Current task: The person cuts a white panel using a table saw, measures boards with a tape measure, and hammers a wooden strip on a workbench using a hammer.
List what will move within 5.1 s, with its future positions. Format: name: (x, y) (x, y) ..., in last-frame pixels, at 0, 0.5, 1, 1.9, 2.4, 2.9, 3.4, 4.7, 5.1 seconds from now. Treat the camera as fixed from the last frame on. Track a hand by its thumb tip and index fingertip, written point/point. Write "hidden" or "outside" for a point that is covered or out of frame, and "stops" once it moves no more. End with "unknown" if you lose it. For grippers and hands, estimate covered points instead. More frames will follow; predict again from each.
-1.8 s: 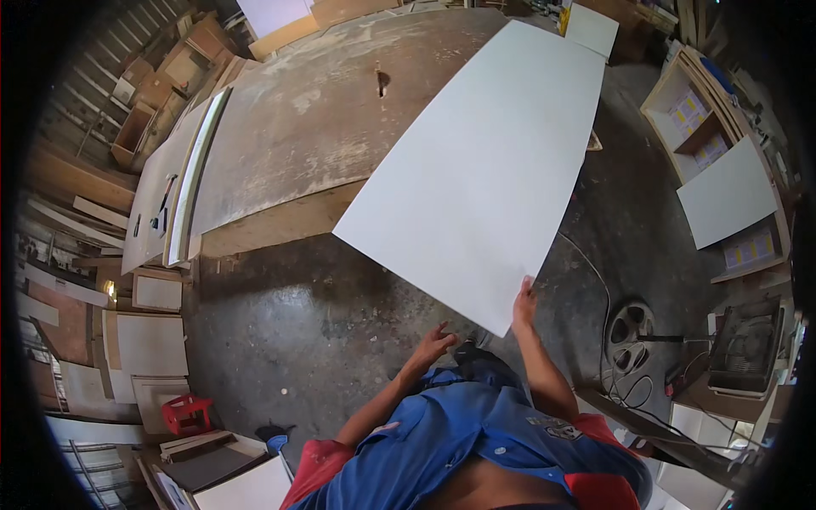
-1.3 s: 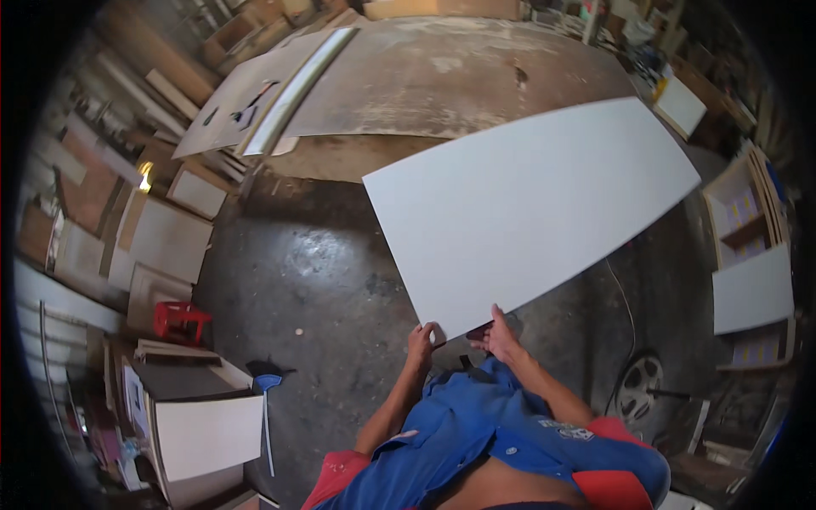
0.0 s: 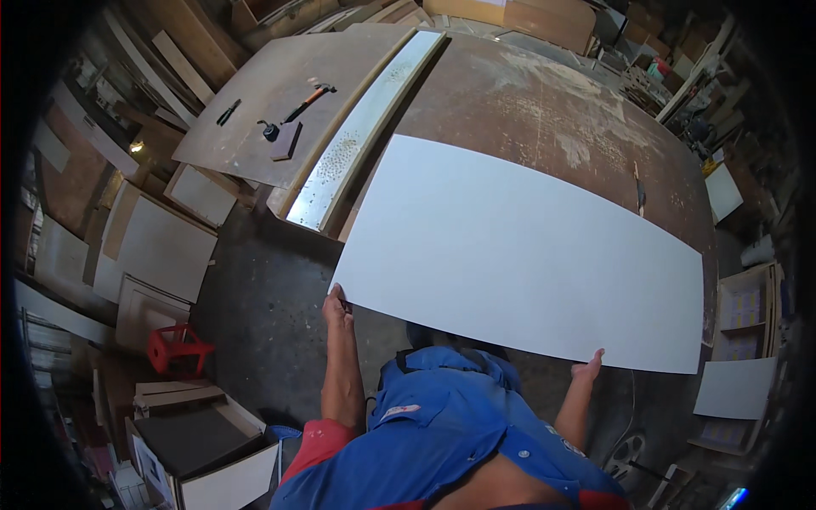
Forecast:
large white panel: (535, 255) (517, 238) (502, 239) (517, 240) (533, 253) (584, 266) (616, 275) (591, 257) (555, 246)
left hand: (336, 279)/(337, 281) (332, 258)/(329, 262) (326, 263)/(321, 271) (323, 262)/(319, 263) (333, 247)/(311, 234) (486, 265)/(485, 243) (604, 302)/(601, 258) (609, 306)/(602, 262) (599, 302)/(603, 263)
right hand: (605, 343)/(594, 337) (591, 341)/(580, 338) (589, 346)/(576, 345) (585, 338)/(574, 332) (580, 326)/(564, 324) (608, 368)/(590, 367) (637, 359)/(636, 354) (616, 367)/(616, 368) (581, 370)/(580, 368)

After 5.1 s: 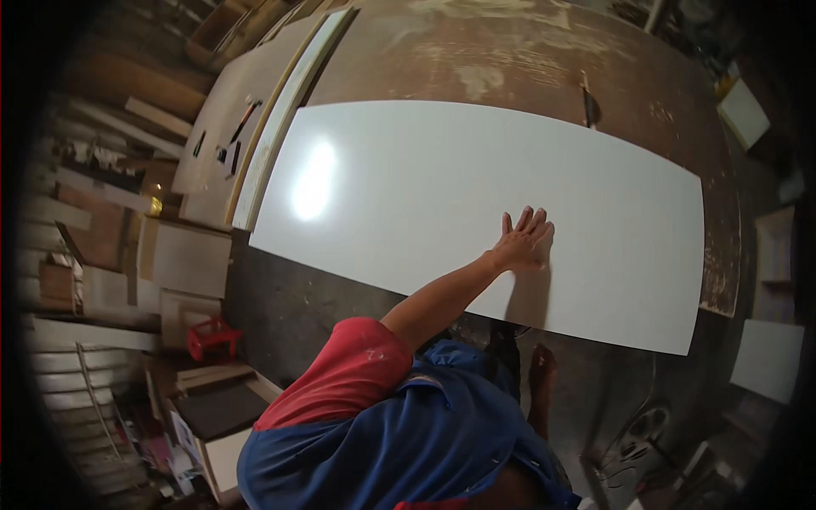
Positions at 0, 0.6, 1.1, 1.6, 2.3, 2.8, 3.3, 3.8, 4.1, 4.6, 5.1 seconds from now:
large white panel: (478, 204) (438, 205) (480, 209) (465, 203) (490, 194) (481, 172) (500, 151) (475, 128) (467, 109) (463, 91) (467, 76)
left hand: (544, 268)/(548, 218) (386, 237)/(370, 209) (383, 261)/(374, 225) (374, 253)/(375, 221) (370, 237)/(374, 208) (389, 221)/(393, 186) (387, 192)/(392, 165) (391, 183)/(398, 146) (396, 165)/(404, 133) (404, 141)/(412, 108) (410, 121)/(419, 90)
right hand: (540, 349)/(542, 346) (504, 309)/(514, 281) (493, 305)/(507, 278) (495, 303)/(507, 276) (495, 288)/(508, 261) (513, 273)/(525, 245) (513, 239)/(520, 215) (520, 217)/(522, 198) (526, 197)/(527, 179) (533, 166)/(530, 152) (536, 140)/(532, 129)

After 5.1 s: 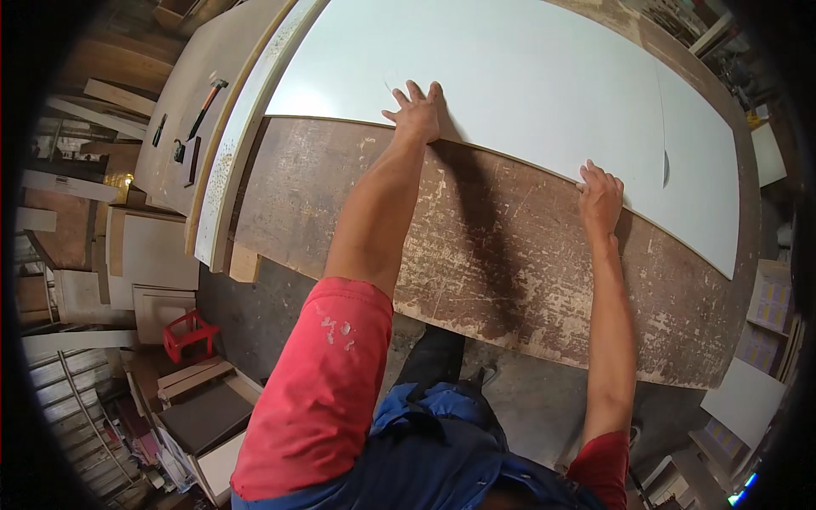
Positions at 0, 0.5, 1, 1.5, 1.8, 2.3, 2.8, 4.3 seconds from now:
large white panel: (510, 74) (513, 58) (484, 39) (507, 36) (510, 23) (507, 8) stops
left hand: (419, 124)/(434, 79) (424, 102)/(437, 62) (426, 84)/(441, 47) (446, 51)/(441, 37) (436, 38)/(443, 20) (486, 196)/(488, 170) (496, 319)/(494, 295) (514, 441)/(502, 432)
right hand: (587, 181)/(585, 165) (589, 159)/(586, 144) (589, 136)/(585, 123) (590, 102)/(589, 102) (516, 154)/(514, 137) (644, 393)/(642, 390) (691, 369)/(682, 357) (722, 180)/(728, 178)

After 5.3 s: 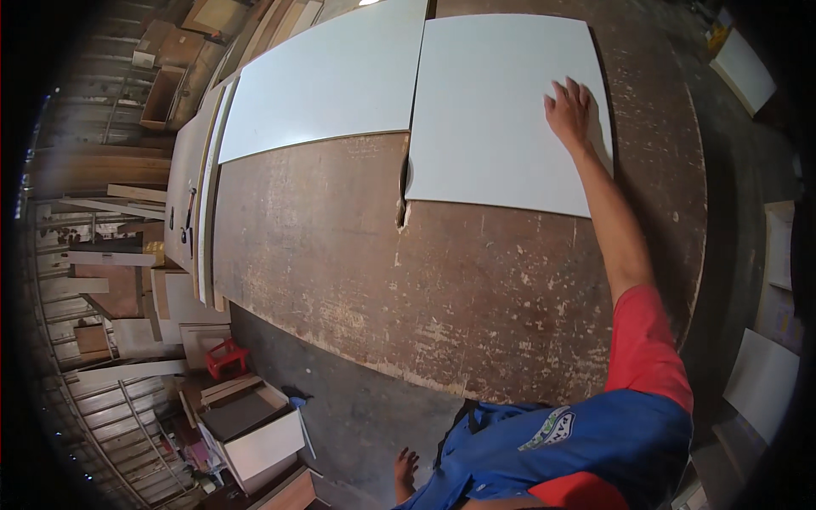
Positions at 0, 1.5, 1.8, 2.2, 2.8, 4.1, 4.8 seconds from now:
small white panel offcut: (507, 112) (562, 298) (578, 318) (585, 329) (372, 359) (226, 355) (197, 342)
left hand: (411, 450)/(407, 442) (438, 413)/(434, 402) (428, 401)/(424, 387) (441, 443)/(441, 440) (391, 421)/(389, 414) (208, 375)/(214, 369) (183, 346)/(187, 342)
right hand: (549, 93)/(555, 78) (620, 219)/(634, 199) (645, 306)/(659, 294) (603, 398)/(606, 378) (453, 464)/(467, 422) (209, 336)/(216, 335) (174, 338)/(175, 333)

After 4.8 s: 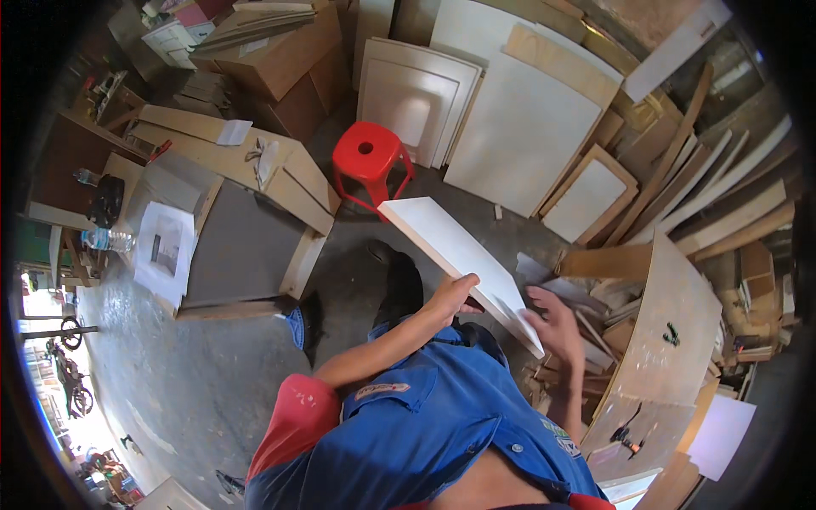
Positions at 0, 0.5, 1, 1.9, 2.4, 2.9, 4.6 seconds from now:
small white panel offcut: (462, 261) (451, 131) (425, 107) (389, 121) (390, 119) (408, 110) (408, 110)
left hand: (478, 274)/(481, 270) (455, 141)/(453, 137) (329, 246)/(328, 255) (386, 239)/(379, 245) (388, 227)/(381, 234) (387, 222)/(380, 226) (545, 382)/(542, 387)
right hand: (524, 309)/(532, 288) (487, 150)/(494, 147) (447, 110)/(450, 100) (412, 110)/(412, 107) (411, 106)/(411, 104) (454, 150)/(456, 152) (364, 261)/(364, 256)

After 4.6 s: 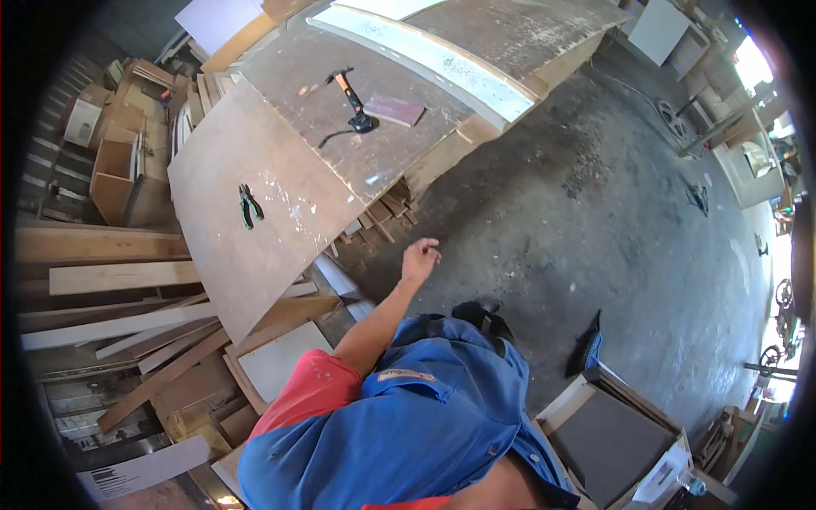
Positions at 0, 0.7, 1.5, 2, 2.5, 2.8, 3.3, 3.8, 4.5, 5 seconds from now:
black tape measure with yellow blade: (362, 122) (357, 128) (477, 448) (435, 492) (372, 483) (373, 499) (365, 495) (368, 498) (370, 488) (368, 486)
left hand: (428, 248)/(432, 241) (371, 136)/(358, 120) (478, 431)/(504, 437) (581, 450)/(579, 449) (506, 437)/(507, 433) (508, 382)/(510, 380) (486, 415)/(490, 404) (497, 450)/(503, 440) (500, 440)/(506, 430) (495, 440)/(502, 429)
right hand: (526, 404)/(524, 407) (502, 283)/(506, 283) (484, 445)/(494, 440) (431, 467)/(439, 471) (376, 476)/(373, 475) (377, 496)/(371, 493) (370, 493)/(366, 489) (374, 495)/(370, 490) (375, 483)/(367, 482) (374, 480)/(368, 481)

